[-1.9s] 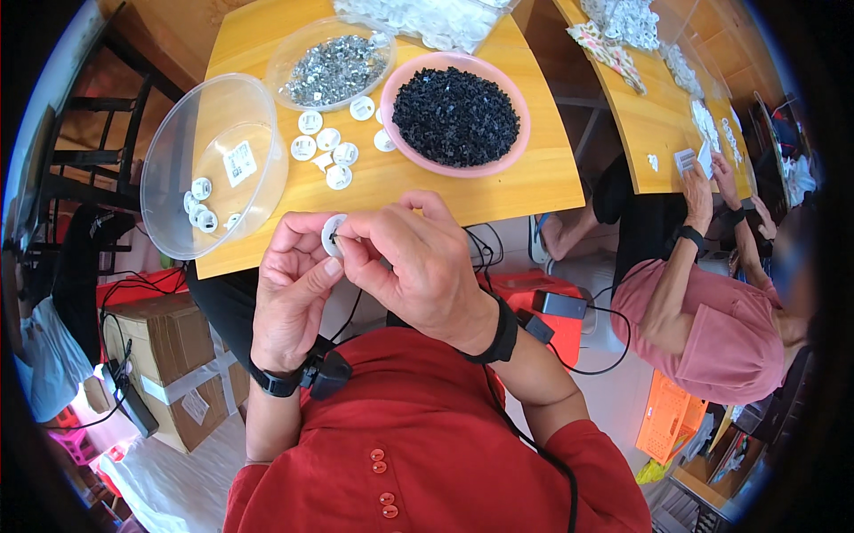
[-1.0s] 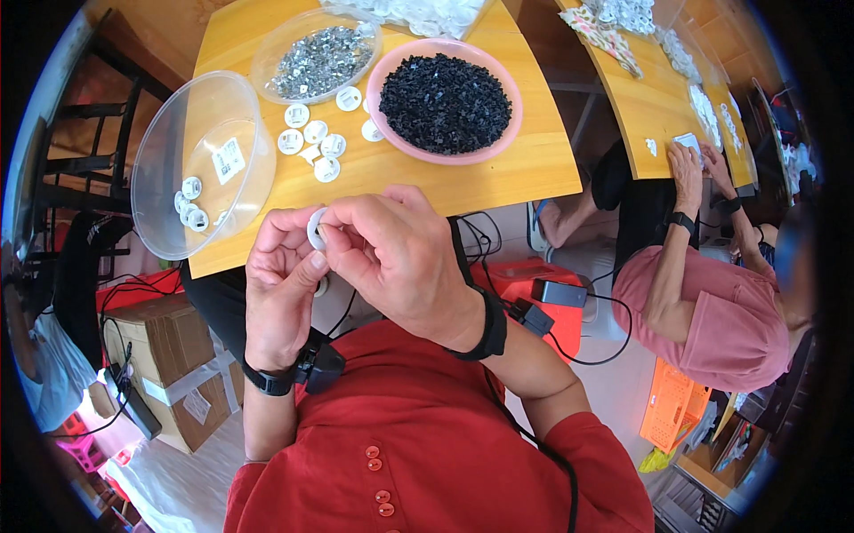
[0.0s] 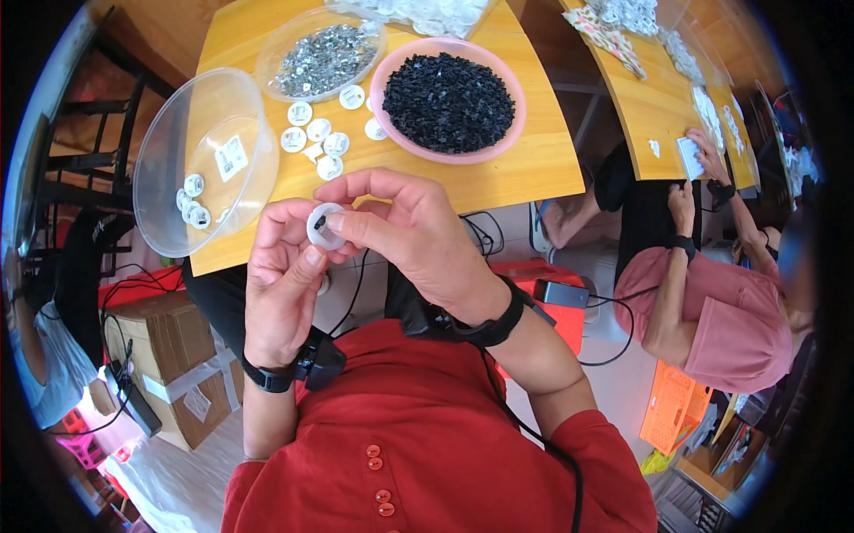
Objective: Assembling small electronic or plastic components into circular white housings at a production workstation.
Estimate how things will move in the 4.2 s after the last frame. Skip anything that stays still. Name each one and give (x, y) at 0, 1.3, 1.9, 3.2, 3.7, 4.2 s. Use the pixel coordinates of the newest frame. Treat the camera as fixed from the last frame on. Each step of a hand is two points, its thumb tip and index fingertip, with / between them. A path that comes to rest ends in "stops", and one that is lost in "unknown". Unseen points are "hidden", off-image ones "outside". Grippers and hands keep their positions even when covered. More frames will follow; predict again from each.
round white housing with metal insert: (327, 227) (305, 231) (309, 230) (332, 214) (327, 213) (317, 212)
left hand: (320, 251)/(318, 208) (292, 237)/(295, 213) (302, 230)/(305, 214) (331, 233)/(319, 194) (326, 238)/(314, 203) (323, 237)/(304, 201)
right hand: (333, 219)/(323, 203) (313, 230)/(339, 194) (319, 227)/(340, 194) (334, 214)/(338, 198) (336, 216)/(337, 194) (332, 228)/(334, 209)

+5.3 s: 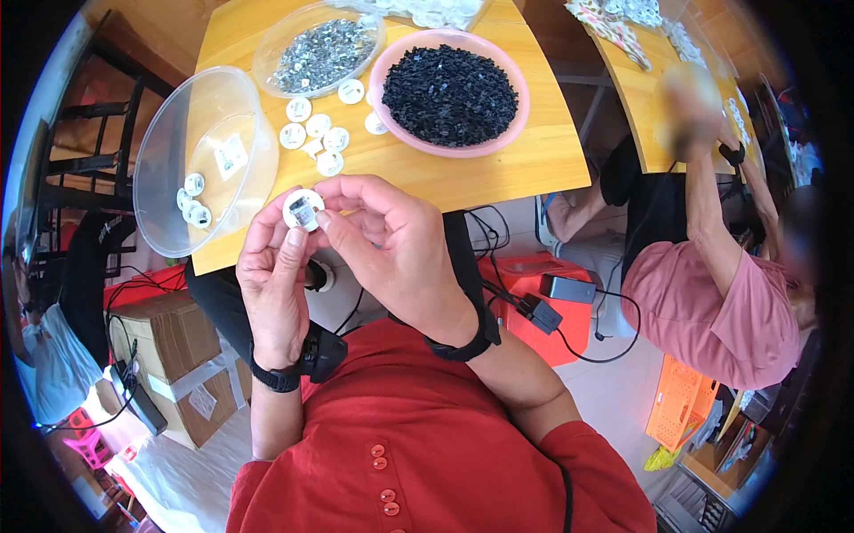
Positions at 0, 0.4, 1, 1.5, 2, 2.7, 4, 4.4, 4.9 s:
round white housing with metal insert: (303, 209) (307, 214) (286, 210) (303, 212) (312, 218) (199, 151) stops
round white plastic housing: (330, 163) (330, 163) (330, 163) (330, 163) (330, 163) (330, 163) hidden (356, 189) (339, 197)
left hand: (296, 229)/(290, 192) (303, 223)/(306, 194) (293, 217)/(298, 185) (307, 220)/(309, 190) (308, 230)/(310, 203) (175, 196)/(160, 169) (333, 196)/(326, 171) (360, 201)/(355, 179) (344, 203)/(348, 188)
right hand: (325, 220)/(325, 193) (331, 213)/(331, 203) (322, 214)/(330, 198) (324, 219)/(332, 202) (323, 220)/(321, 207) (385, 205)/(376, 198) (351, 184)/(358, 182) (368, 48)/(364, 51) (361, 44)/(362, 47)

